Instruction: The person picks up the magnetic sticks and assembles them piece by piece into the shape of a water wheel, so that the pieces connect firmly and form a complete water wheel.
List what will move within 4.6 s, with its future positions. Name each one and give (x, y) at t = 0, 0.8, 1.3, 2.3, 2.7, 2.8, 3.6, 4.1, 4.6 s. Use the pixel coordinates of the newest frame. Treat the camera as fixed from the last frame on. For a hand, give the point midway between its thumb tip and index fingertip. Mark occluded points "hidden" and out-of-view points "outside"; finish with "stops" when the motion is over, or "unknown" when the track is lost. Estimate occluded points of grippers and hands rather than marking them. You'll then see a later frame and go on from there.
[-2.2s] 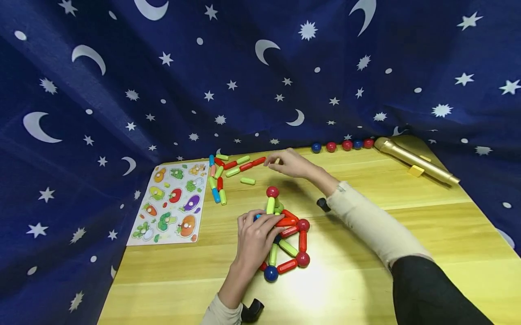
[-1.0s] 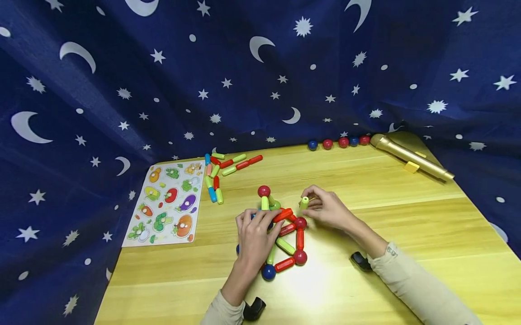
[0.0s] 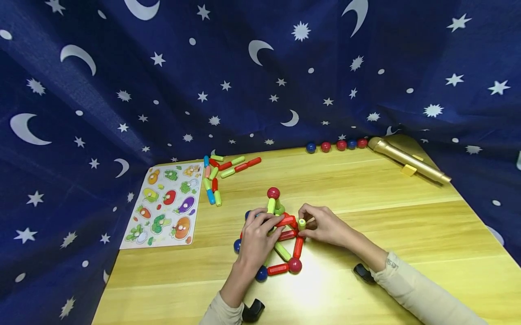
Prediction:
green magnetic stick: (301, 224) (303, 225) (302, 225) (302, 227) hidden hidden hidden hidden (300, 238)
blue magnetic ball: (310, 148) (308, 164) (307, 173) (305, 217) (304, 219) (304, 220) (285, 212) (297, 225) (298, 227)
red magnetic stick: (285, 221) (288, 223) (288, 222) (289, 222) (288, 223) (288, 222) (269, 219) (279, 228) (279, 230)
left hand: (290, 224) (291, 226) (292, 224) (292, 226) (291, 227) (290, 227) (270, 225) (278, 232) (278, 232)
right hand: (306, 231) (313, 152) (309, 175) (308, 222) (307, 226) (307, 226) (289, 219) (298, 230) (301, 245)

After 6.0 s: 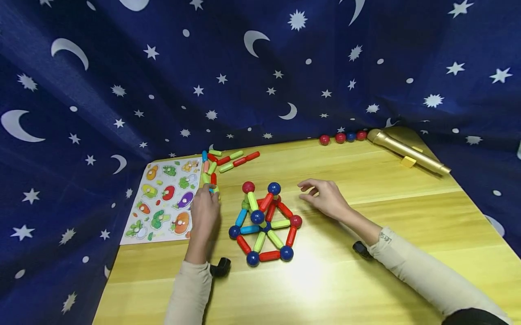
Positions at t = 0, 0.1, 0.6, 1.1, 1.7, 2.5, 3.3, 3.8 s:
green magnetic stick: hidden hidden hidden hidden (219, 193) (275, 212) stops
red magnetic stick: (213, 179) (213, 179) (215, 180) (218, 183) (216, 187) (212, 193) stops
right hand: (304, 193) (307, 190) (297, 188) (275, 192) (276, 191) (276, 191) (274, 188) (256, 161)

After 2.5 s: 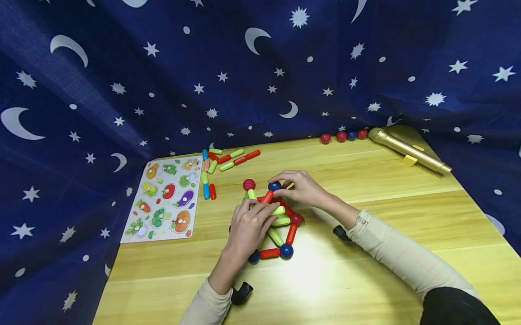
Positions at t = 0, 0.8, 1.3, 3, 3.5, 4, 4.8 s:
red magnetic stick: (253, 154) (253, 154) (253, 155) (295, 213) stops
red magnetic ball: (325, 138) (325, 138) (325, 138) (325, 138) (324, 138) (319, 156) (296, 206)
right hand: (277, 190) (275, 186) (256, 160) (300, 216) (329, 138) (324, 157) (299, 209)

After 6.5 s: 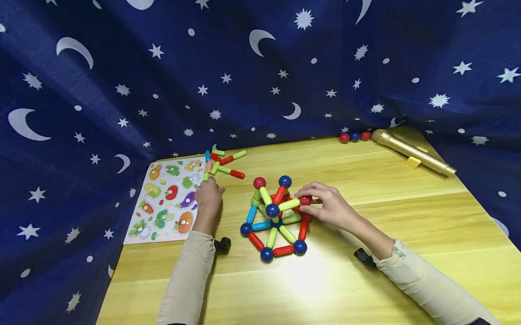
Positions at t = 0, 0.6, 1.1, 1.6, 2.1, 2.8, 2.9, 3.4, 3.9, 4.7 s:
magnetic stick-and-ball wheel: (275, 221) (275, 221) (276, 222) (275, 221) (276, 220) (248, 226) stops
blue magnetic ball: (285, 181) (285, 181) (285, 181) (285, 181) (280, 178) (218, 204) (216, 203) (216, 203) (216, 203) (224, 194)
red magnetic stick: (279, 195) (279, 195) (279, 195) (279, 195) (276, 191) hidden hidden hidden hidden (230, 200)
red magnetic ball: (305, 200) (305, 199) (305, 199) (305, 199) (302, 193) (239, 188) (239, 189) (239, 189) (239, 189) (248, 185)
red magnetic stick: (220, 195) (225, 198) (285, 221) (287, 223) (288, 222) (262, 207) stops
red magnetic stick: (238, 174) (238, 174) (238, 174) (238, 174) (238, 174) (238, 174) (238, 174) (251, 178) (264, 182) (276, 211)
green magnetic stick: (224, 170) (224, 170) (224, 170) (224, 170) (224, 170) (224, 170) (224, 170) (226, 175) (218, 199) (218, 199)
left hand: (223, 189) (234, 201) (290, 217) (288, 219) (289, 219) (267, 209) (265, 209) (265, 213) (264, 212) (268, 210)
right hand: (304, 205) (304, 204) (303, 204) (316, 223) (304, 246) (275, 197) (258, 178) (241, 175) (264, 186) (280, 217)

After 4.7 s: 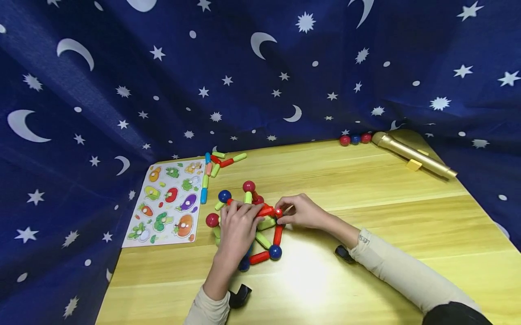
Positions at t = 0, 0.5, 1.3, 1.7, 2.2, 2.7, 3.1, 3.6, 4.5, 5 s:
magnetic stick-and-ball wheel: (248, 227) (254, 224) (252, 224) (252, 224) (254, 225) (256, 224) (255, 224) (258, 219) (274, 213) (272, 210)
blue magnetic ball: (225, 196) (234, 190) (234, 190) (234, 190) (240, 188) (244, 186) (245, 186) (261, 180) (306, 200) (300, 218)
red magnetic stick: (230, 202) (239, 198) (239, 198) (239, 198) (244, 197) (247, 197) (248, 200) (257, 195) (288, 201) (285, 208)
green magnetic stick: hidden hidden hidden hidden hidden (233, 206) (237, 209) (244, 197) (282, 215) (270, 216)
red magnetic ball: (248, 187) (259, 186) (258, 186) (258, 186) (265, 187) (268, 189) (269, 189) (284, 197) (294, 229) (269, 234)
red magnetic stick: (265, 211) (269, 214) (268, 214) (268, 215) (271, 221) (270, 220) (268, 220) (267, 221) (263, 217) (255, 205)
red magnetic ball: (345, 140) (323, 166) (283, 213) (283, 216) (286, 224) (287, 223) (286, 223) (280, 233) (255, 233) (238, 213)
left hand: (269, 212) (272, 215) (271, 215) (271, 216) (273, 220) (268, 221) (245, 238) (246, 229) (258, 228) (252, 214)
right hand: (281, 220) (343, 140) (284, 215) (283, 219) (283, 229) (285, 227) (278, 196) (288, 215) (294, 245) (271, 246)

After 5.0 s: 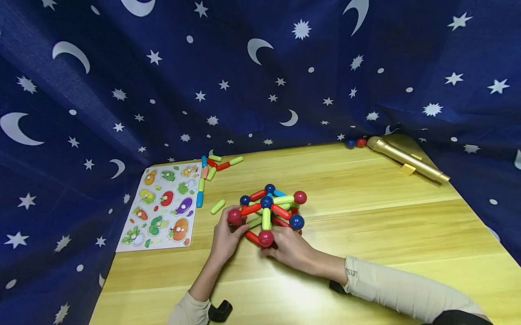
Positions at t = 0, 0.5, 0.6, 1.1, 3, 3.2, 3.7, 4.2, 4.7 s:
green magnetic stick: (266, 219) (267, 210) stops
red magnetic ball: (265, 238) (266, 229) (266, 228) (260, 226) stops
red magnetic ball: (234, 217) (237, 206) stops
green magnetic stick: (217, 207) (220, 206) (218, 208) (239, 220) (246, 213) stops
blue magnetic stick: (199, 200) (199, 200) (199, 200) (199, 200) (199, 200) (200, 195) (198, 203) (204, 196) (212, 186)
green magnetic stick: (201, 185) (201, 185) (201, 185) (201, 185) (201, 185) (201, 185) (206, 197) (204, 191) (204, 190)
left hand: (248, 218) (229, 206) (228, 208) (243, 218) (202, 200) (205, 196) (202, 205) (203, 198) (221, 188)
right hand: (267, 250) (267, 241) (267, 241) (281, 235) (293, 224) stops

